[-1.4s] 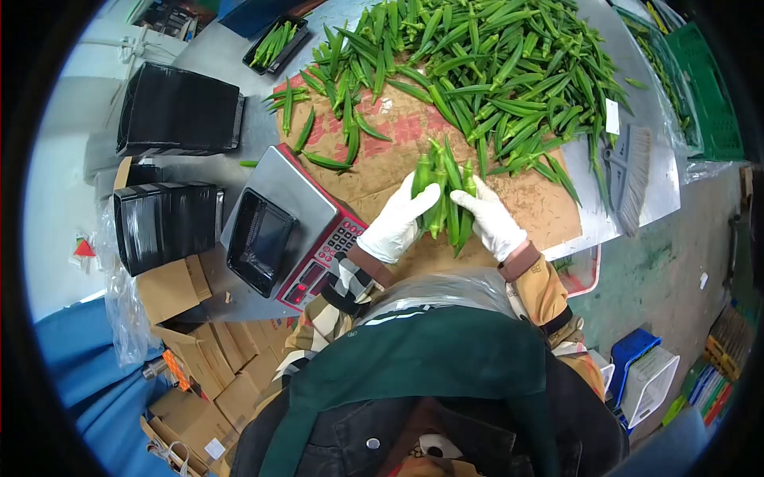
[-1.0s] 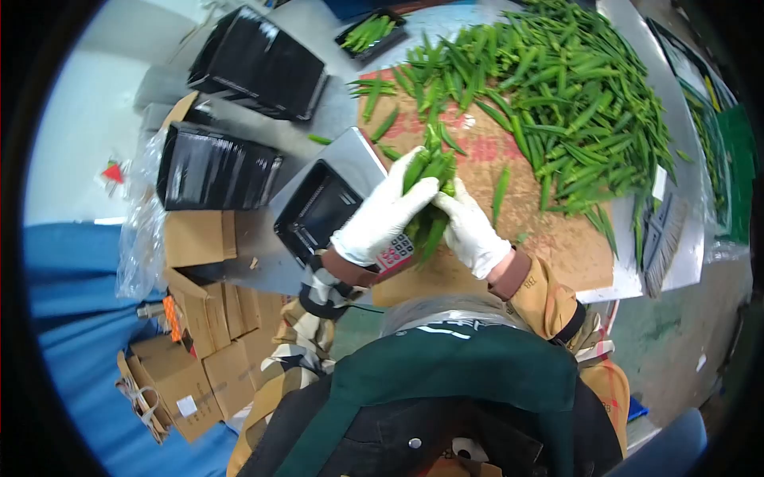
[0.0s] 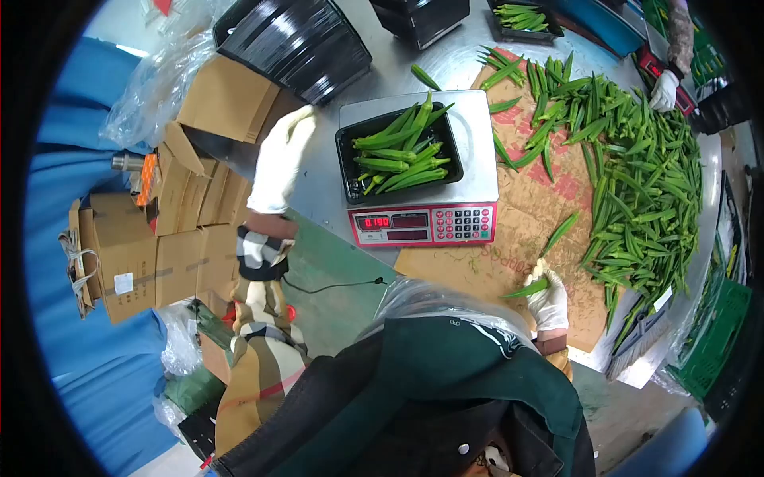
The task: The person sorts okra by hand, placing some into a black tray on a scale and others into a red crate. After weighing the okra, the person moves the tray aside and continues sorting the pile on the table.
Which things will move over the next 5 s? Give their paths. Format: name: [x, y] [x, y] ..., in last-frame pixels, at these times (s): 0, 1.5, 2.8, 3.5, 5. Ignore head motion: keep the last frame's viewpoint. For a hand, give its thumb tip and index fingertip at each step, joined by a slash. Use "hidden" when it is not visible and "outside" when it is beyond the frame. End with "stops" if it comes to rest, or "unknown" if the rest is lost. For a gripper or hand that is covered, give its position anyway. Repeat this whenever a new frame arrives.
black plastic tray: [399, 153] [486, 97] [530, 11] stops
bunch of okra: [400, 153] [484, 101] [529, 8] stops
okra pod: [526, 290] [521, 272] [529, 286] [597, 309] hidden
left hand: [312, 123]/[313, 112] [440, 88]/[429, 93] [240, 27]/[239, 28] [395, 178]/[397, 166] [588, 238]/[594, 227]
right hand: [550, 268]/[543, 257] [543, 244]/[534, 237] [549, 261]/[544, 251] [593, 305]/[595, 298] [627, 259]/[634, 250]

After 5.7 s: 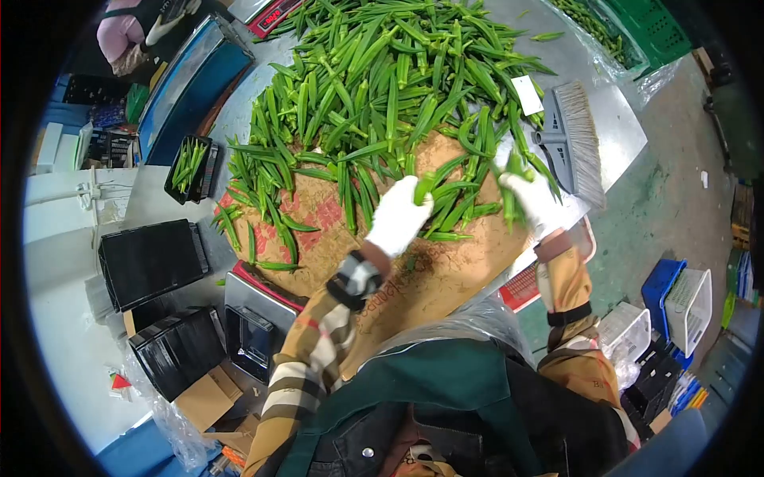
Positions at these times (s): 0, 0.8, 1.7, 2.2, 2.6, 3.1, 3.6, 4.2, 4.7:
bunch of okra: [424, 188] [436, 203] [417, 204] [410, 209] [421, 260] [354, 293] [243, 338] [249, 339] [243, 342]
small bunch of okra: [513, 185] [467, 203] [521, 183] [467, 219] [445, 270] [358, 313] hidden hidden hidden
okra pod: hidden hidden hidden hidden hidden hidden [257, 374] [431, 303] [399, 311]
left hand: [427, 198]/[418, 191] [438, 225]/[422, 206] [427, 229]/[422, 215] [400, 228]/[388, 215] [397, 262]/[409, 247] [291, 305]/[317, 291] [196, 345]/[213, 327] [232, 387]/[241, 377] [250, 379]/[253, 371]
right hand: [503, 178]/[502, 173] [464, 221]/[472, 199] [510, 204]/[523, 181] [463, 241]/[469, 221] [437, 256]/[425, 245] [354, 287]/[337, 281] [226, 350]/[228, 349] [421, 269]/[411, 269] [381, 276]/[373, 274]

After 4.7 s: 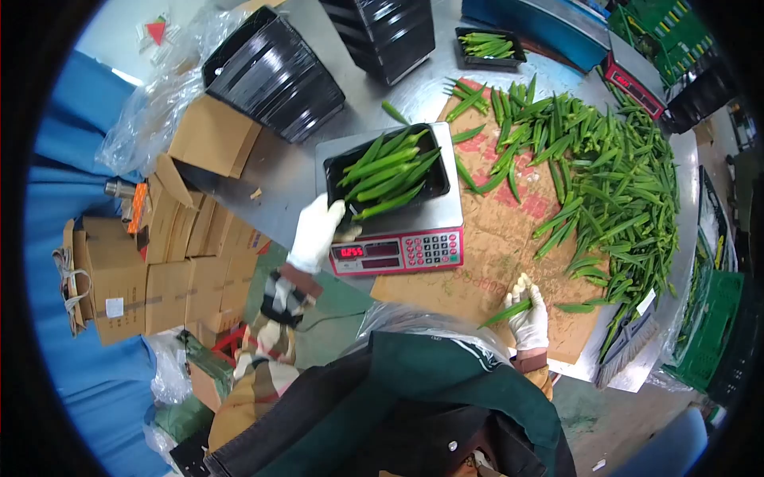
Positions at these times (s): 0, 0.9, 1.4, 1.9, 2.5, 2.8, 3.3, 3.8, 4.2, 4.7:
black plastic tray: [386, 174] [492, 50] [495, 37] stops
bunch of okra: [387, 173] [493, 50] [496, 36] stops
bunch of okra: hidden hidden hidden hidden hidden hidden [558, 225] [607, 194] [585, 171] [565, 186]
okra pod: [507, 312] [518, 319] [508, 311] [507, 321] [571, 321] [568, 308] hidden hidden hidden hidden
left hand: [344, 201]/[350, 198] [466, 54]/[465, 54] [361, 4]/outside [218, 59]/[219, 60] [392, 209]/[397, 194] [565, 247]/[563, 230] [545, 240]/[554, 218] [602, 198]/[610, 183] [584, 183]/[587, 173] [562, 207]/[562, 192]
right hand: [534, 284]/[525, 275] [547, 301]/[539, 291] [528, 287]/[517, 281] [529, 295]/[518, 288] [563, 323]/[572, 313] [570, 317]/[580, 303] [616, 241]/[621, 241] [611, 239]/[618, 235] [619, 254]/[628, 252] [612, 260]/[614, 254]

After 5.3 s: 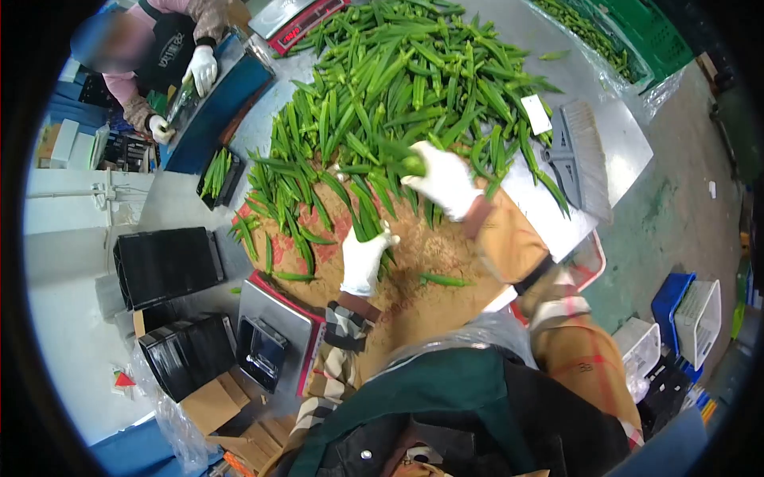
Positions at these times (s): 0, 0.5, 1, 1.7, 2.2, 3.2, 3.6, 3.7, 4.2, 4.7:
bunch of okra: [370, 229] [460, 288] [404, 276] [390, 305] [372, 314] [376, 326] [375, 317] [391, 303] [270, 356] [252, 362]
small bunch of okra: [402, 160] [560, 195] [481, 251] [412, 313] [392, 321] [497, 166] [467, 270] [405, 304] hidden hidden
left hand: [392, 236]/[383, 224] [445, 290]/[451, 280] [401, 273]/[418, 253] [357, 312]/[376, 285] [369, 333]/[356, 298] [384, 338]/[387, 301] [383, 327]/[385, 290] [374, 311]/[382, 284] [245, 364]/[246, 340] [207, 387]/[215, 371]
right hand: [411, 182]/[419, 156] [563, 217]/[569, 203] [474, 254]/[467, 239] [409, 292]/[395, 291] [377, 315]/[373, 300] [484, 183]/[496, 175] [458, 274]/[451, 253] [405, 294]/[397, 282] [265, 338]/[256, 342] [351, 310]/[351, 307]

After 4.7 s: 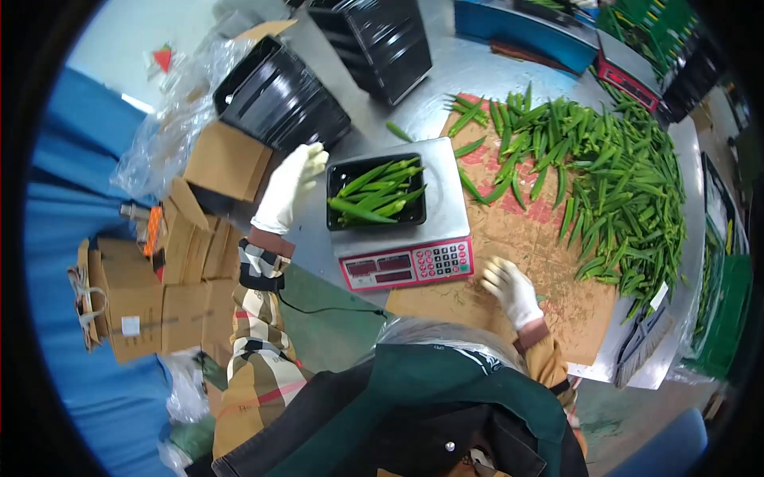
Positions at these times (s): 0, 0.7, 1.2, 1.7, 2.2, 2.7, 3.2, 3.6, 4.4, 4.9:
black plastic tray: [376, 192] [377, 193] [470, 95] [485, 68] stops
black plastic tray: hidden hidden hidden hidden hidden [236, 50] [384, 194] stops
bunch of okra: [377, 192] [378, 192] [472, 93] [486, 64] stops
left hand: [301, 149]/[318, 150] [336, 212]/[336, 206] [431, 106]/[433, 105] [467, 66]/[464, 66] [247, 86]/[242, 91] [246, 96]/[247, 91] [421, 204]/[420, 187] [611, 201]/[604, 191] [612, 220]/[610, 204] [525, 242]/[523, 217]
right hand: [507, 264]/[494, 259] [527, 293]/[517, 290] [528, 290]/[519, 286] [549, 285]/[542, 281] [532, 279]/[525, 273] [531, 297]/[526, 291] [591, 282]/[589, 276] [625, 256]/[630, 259] [616, 216]/[612, 211] [607, 304]/[626, 299]

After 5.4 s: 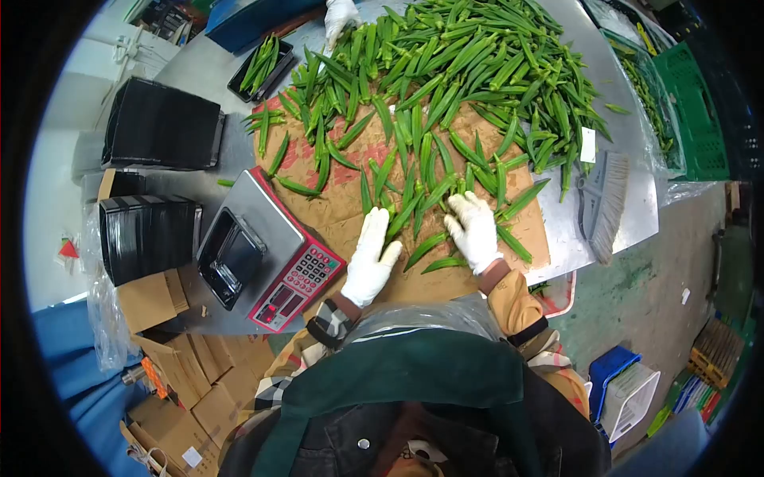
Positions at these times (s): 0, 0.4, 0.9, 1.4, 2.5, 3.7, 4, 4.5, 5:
okra pod: [513, 243] [513, 243] [513, 243] [513, 243] [513, 243] [522, 250] [556, 198] [550, 228] [506, 263]
okra pod: [425, 249] [425, 249] [425, 249] [425, 249] [425, 249] [425, 249] [435, 241] [423, 260] [392, 251]
left hand: [396, 245]/[381, 213] [365, 253]/[360, 236] [376, 239]/[378, 225] [366, 260]/[367, 247] [368, 264]/[370, 251] [387, 257]/[390, 247] [426, 254]/[421, 243] [425, 256]/[436, 247] [401, 259]/[400, 239]
right hand: [445, 221]/[451, 196] [433, 192]/[453, 166] [524, 215]/[530, 202] [448, 165]/[456, 160] [446, 205]/[460, 187] [535, 248]/[516, 233] [537, 205]/[541, 204] [562, 224]/[551, 208] [500, 250]/[492, 237]

